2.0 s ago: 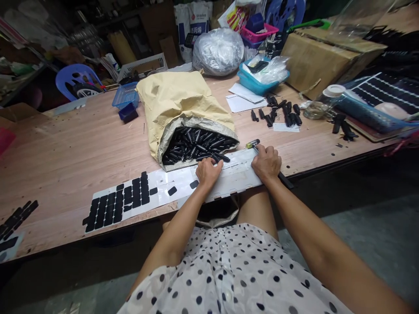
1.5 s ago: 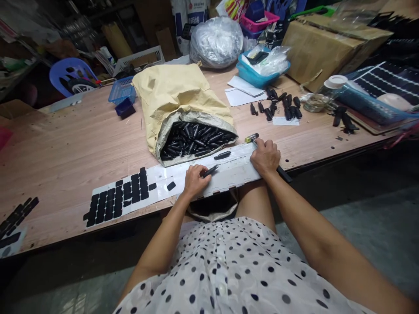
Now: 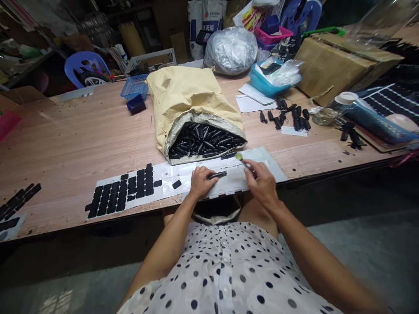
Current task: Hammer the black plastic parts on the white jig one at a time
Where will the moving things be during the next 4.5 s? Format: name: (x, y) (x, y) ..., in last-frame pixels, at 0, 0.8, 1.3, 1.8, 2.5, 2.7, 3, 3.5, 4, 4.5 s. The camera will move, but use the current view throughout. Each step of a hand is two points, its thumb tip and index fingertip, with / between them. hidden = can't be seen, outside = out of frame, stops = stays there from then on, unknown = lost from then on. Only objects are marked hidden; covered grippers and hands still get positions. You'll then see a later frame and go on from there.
small yellow-faced hammer: (245, 163) (261, 151) (260, 150) (263, 150) (219, 176) (223, 173) (248, 156) (260, 150) stops
black plastic part: (228, 155) (228, 155) (228, 156) (214, 174) (211, 176) (213, 175) (213, 175) (216, 186) (213, 189) hidden
left hand: (216, 179)/(217, 175) (223, 200)/(224, 192) (226, 160)/(225, 160) (213, 177)/(213, 175) (213, 179)/(213, 175) (213, 179)/(213, 175) (213, 179)/(213, 176) (217, 190)/(216, 186) (216, 189)/(217, 187) (204, 159)/(205, 157)
right hand: (247, 168)/(241, 160) (262, 157)/(260, 149) (262, 156)/(260, 149) (263, 156)/(261, 150) (225, 181)/(217, 172) (229, 180)/(220, 171) (250, 163)/(244, 154) (262, 156)/(259, 150) stops

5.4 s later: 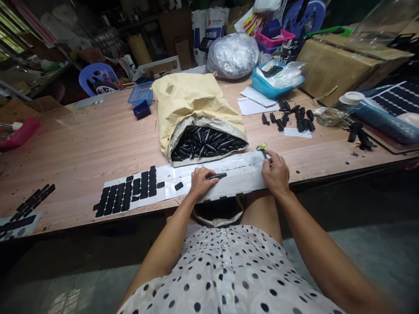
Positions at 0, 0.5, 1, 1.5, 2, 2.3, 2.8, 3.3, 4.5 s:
small yellow-faced hammer: (264, 154) (219, 178) (242, 164) (265, 149) (264, 149) (262, 148) (261, 149) (262, 149) (226, 173)
black plastic part: hidden hidden hidden hidden hidden hidden (188, 162) (217, 173) (216, 174)
left hand: (215, 179)/(216, 176) (216, 179)/(217, 176) (217, 179)/(218, 175) (219, 182)/(219, 179) (232, 214)/(230, 205) (183, 165)/(186, 163) (189, 166)/(192, 163) (216, 177)/(216, 171) (218, 177)/(217, 174)
right hand: (262, 160)/(259, 152) (226, 183)/(217, 176) (244, 170)/(238, 161) (266, 155)/(262, 149) (265, 155)/(263, 149) (263, 155)/(262, 149) (262, 155)/(260, 148) (263, 154)/(261, 148) (231, 179)/(223, 171)

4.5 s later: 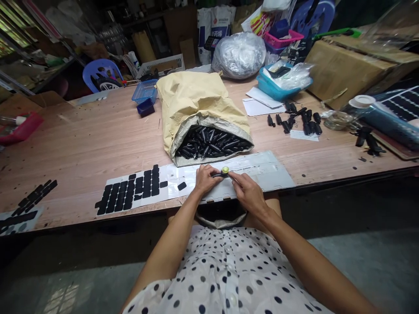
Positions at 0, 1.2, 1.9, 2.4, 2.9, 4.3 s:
small yellow-faced hammer: (229, 174) (274, 152) (273, 152) (274, 150) (274, 151) (225, 180)
black plastic part: hidden hidden (202, 154) (213, 173) (219, 178) (222, 175)
left hand: (221, 178)/(220, 175) (228, 197)/(224, 195) (202, 158)/(200, 156) (218, 177)/(213, 168) (209, 180)/(214, 177) (221, 180)/(219, 179)
right hand: (235, 180)/(226, 172) (274, 156)/(274, 151) (273, 157)/(273, 151) (273, 157)/(274, 150) (273, 157)/(273, 150) (230, 185)/(222, 176)

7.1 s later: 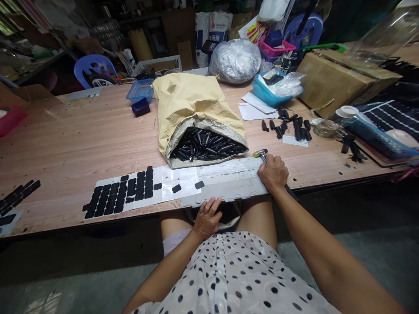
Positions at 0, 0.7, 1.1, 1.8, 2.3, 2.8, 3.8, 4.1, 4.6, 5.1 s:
left hand: (217, 217)/(220, 215) (217, 217)/(220, 215) (216, 217)/(219, 215) (215, 216)/(219, 215) (214, 216)/(219, 216) (215, 217)/(218, 216) (215, 217)/(218, 216) (215, 216)/(218, 216) (216, 218)/(220, 217) (184, 149)/(186, 143)

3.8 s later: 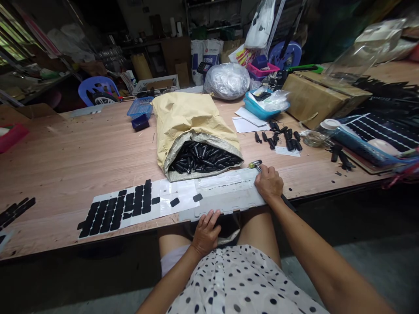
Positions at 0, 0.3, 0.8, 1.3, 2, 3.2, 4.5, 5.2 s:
small yellow-faced hammer: (258, 167) (258, 167) (258, 167) (259, 169) (259, 169) (224, 191) (259, 165) (258, 165)
black plastic part: hidden hidden hidden (183, 159) (214, 189) (214, 190) (232, 220) hidden
left hand: (215, 231)/(219, 230) (215, 231)/(219, 230) (217, 232)/(220, 231) (182, 161)/(184, 155) (213, 192)/(213, 190) (214, 193)/(217, 191) (228, 224)/(227, 219) (190, 161)/(189, 165)
right hand: (259, 173)/(259, 167) (259, 173)/(259, 167) (259, 173)/(259, 167) (259, 173)/(259, 168) (259, 173)/(259, 167) (233, 203)/(221, 192) (263, 173)/(261, 167) (261, 173)/(260, 167)

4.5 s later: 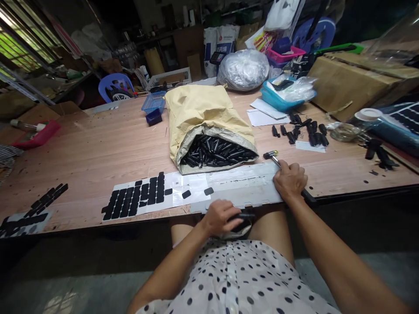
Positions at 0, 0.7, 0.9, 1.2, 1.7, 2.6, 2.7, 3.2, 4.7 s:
small yellow-faced hammer: (275, 160) (274, 161) (274, 160) (275, 161) (269, 166) (243, 180) (239, 182) (242, 181) (245, 178)
black plastic part: hidden (197, 154) (198, 155) (219, 178) (226, 184) (232, 190) (232, 189) (228, 182) (226, 180)
left hand: (239, 219)/(238, 214) (202, 155)/(201, 159) (198, 155)/(197, 159) (215, 179)/(214, 178) (223, 187)/(223, 185) (229, 193)/(230, 188) (232, 194)/(230, 185) (232, 185)/(229, 186) (224, 183)/(226, 184)
right hand: (280, 169)/(277, 163) (277, 169)/(276, 163) (277, 169)/(277, 162) (276, 170)/(276, 162) (270, 176)/(265, 167) (241, 191)/(241, 190) (235, 190)/(237, 191) (233, 186)/(235, 187) (248, 188)/(241, 176)

